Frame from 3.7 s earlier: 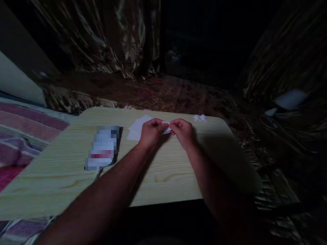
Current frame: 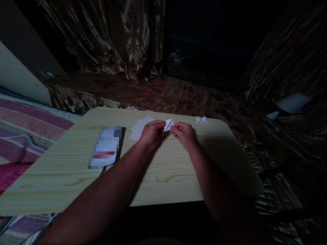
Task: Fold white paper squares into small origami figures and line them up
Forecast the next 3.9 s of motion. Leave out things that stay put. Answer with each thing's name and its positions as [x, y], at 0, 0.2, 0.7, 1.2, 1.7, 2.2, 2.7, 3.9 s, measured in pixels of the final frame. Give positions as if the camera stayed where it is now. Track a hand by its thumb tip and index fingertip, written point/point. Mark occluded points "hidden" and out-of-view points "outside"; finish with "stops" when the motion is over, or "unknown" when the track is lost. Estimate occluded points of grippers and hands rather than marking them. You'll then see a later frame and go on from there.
left hand: [166, 123]/[166, 126] [168, 124]/[166, 127] [171, 127]/[168, 130] [172, 128]/[169, 130] [172, 129]/[169, 131] [173, 129]/[169, 132] [174, 131]/[171, 132] [169, 127]/[168, 128]

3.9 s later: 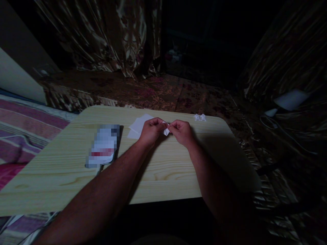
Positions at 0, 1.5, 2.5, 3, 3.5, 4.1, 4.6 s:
left hand: [167, 125]/[166, 126] [166, 123]/[163, 124] [163, 122]/[163, 118] [167, 125]/[167, 121] [169, 128]/[169, 122] stops

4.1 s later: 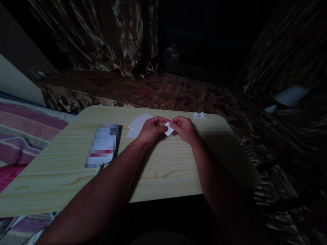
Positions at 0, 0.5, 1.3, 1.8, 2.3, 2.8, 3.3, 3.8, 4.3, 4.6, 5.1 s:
small folded white paper: [169, 129] [169, 128] [170, 128] [170, 129] [169, 126] [170, 126] [170, 125] [170, 126] [168, 123] [170, 123] [171, 122]
left hand: [169, 128]/[169, 121] [169, 129]/[169, 122] [169, 124]/[168, 125] [169, 125]/[168, 125] [166, 121]/[165, 121] stops

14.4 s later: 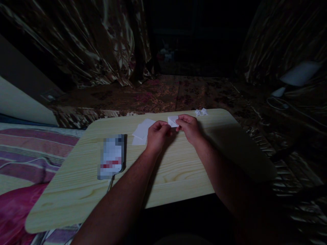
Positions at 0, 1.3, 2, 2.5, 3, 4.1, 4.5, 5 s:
small folded white paper: [173, 122] [167, 122] [168, 123] [166, 124] [167, 125] [176, 132] [176, 132] [174, 128]
left hand: [170, 125]/[169, 126] [170, 125]/[166, 120] [172, 127]/[169, 123] [173, 128]/[166, 116] [173, 129]/[169, 120] [175, 130]/[173, 127] [175, 129]/[172, 129] [171, 126]/[169, 126]

